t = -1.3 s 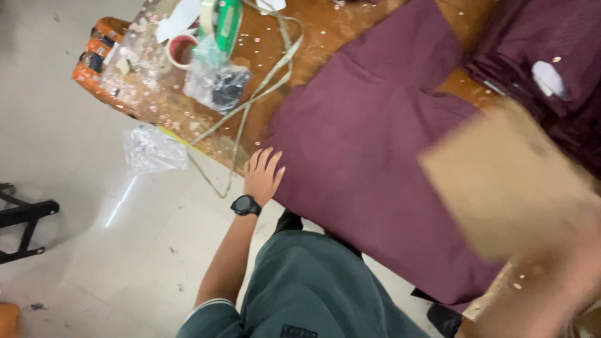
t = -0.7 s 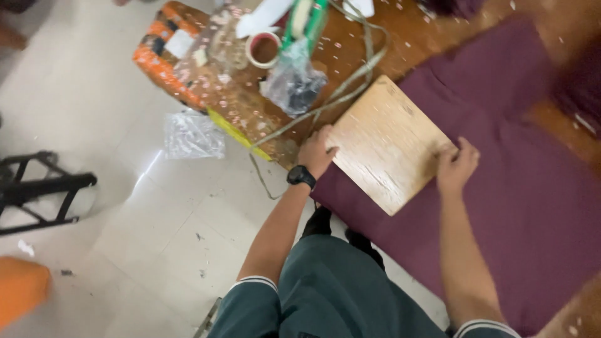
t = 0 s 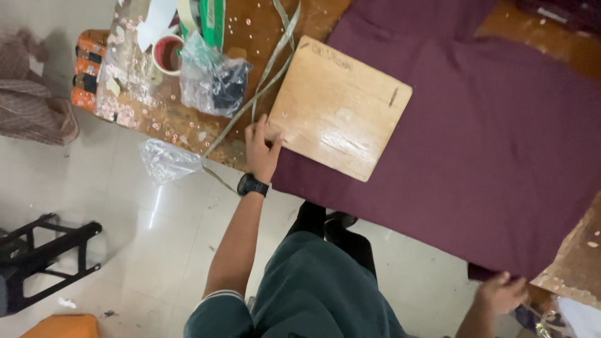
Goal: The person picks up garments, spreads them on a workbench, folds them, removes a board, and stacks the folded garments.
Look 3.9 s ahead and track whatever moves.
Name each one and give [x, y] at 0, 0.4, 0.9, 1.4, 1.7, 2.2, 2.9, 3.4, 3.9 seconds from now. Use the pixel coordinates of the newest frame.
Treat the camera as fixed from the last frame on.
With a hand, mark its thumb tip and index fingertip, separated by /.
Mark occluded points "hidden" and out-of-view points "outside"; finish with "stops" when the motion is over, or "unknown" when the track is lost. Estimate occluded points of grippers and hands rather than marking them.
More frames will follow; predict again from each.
maroon garment: [460, 141] [448, 156] [452, 178] [460, 143] [461, 138] [447, 127] stops
left hand: [280, 137]/[266, 120] [287, 193]/[279, 181] [277, 237]/[271, 227] [341, 99]/[330, 80] [361, 178]/[363, 159] [359, 179]/[359, 162] [354, 180]/[352, 164] stops
right hand: [506, 273]/[520, 279] [519, 289]/[524, 294] [473, 290]/[466, 274] [567, 246]/[576, 249] [471, 231]/[494, 224] [398, 208]/[414, 194] [369, 195]/[385, 181] stops

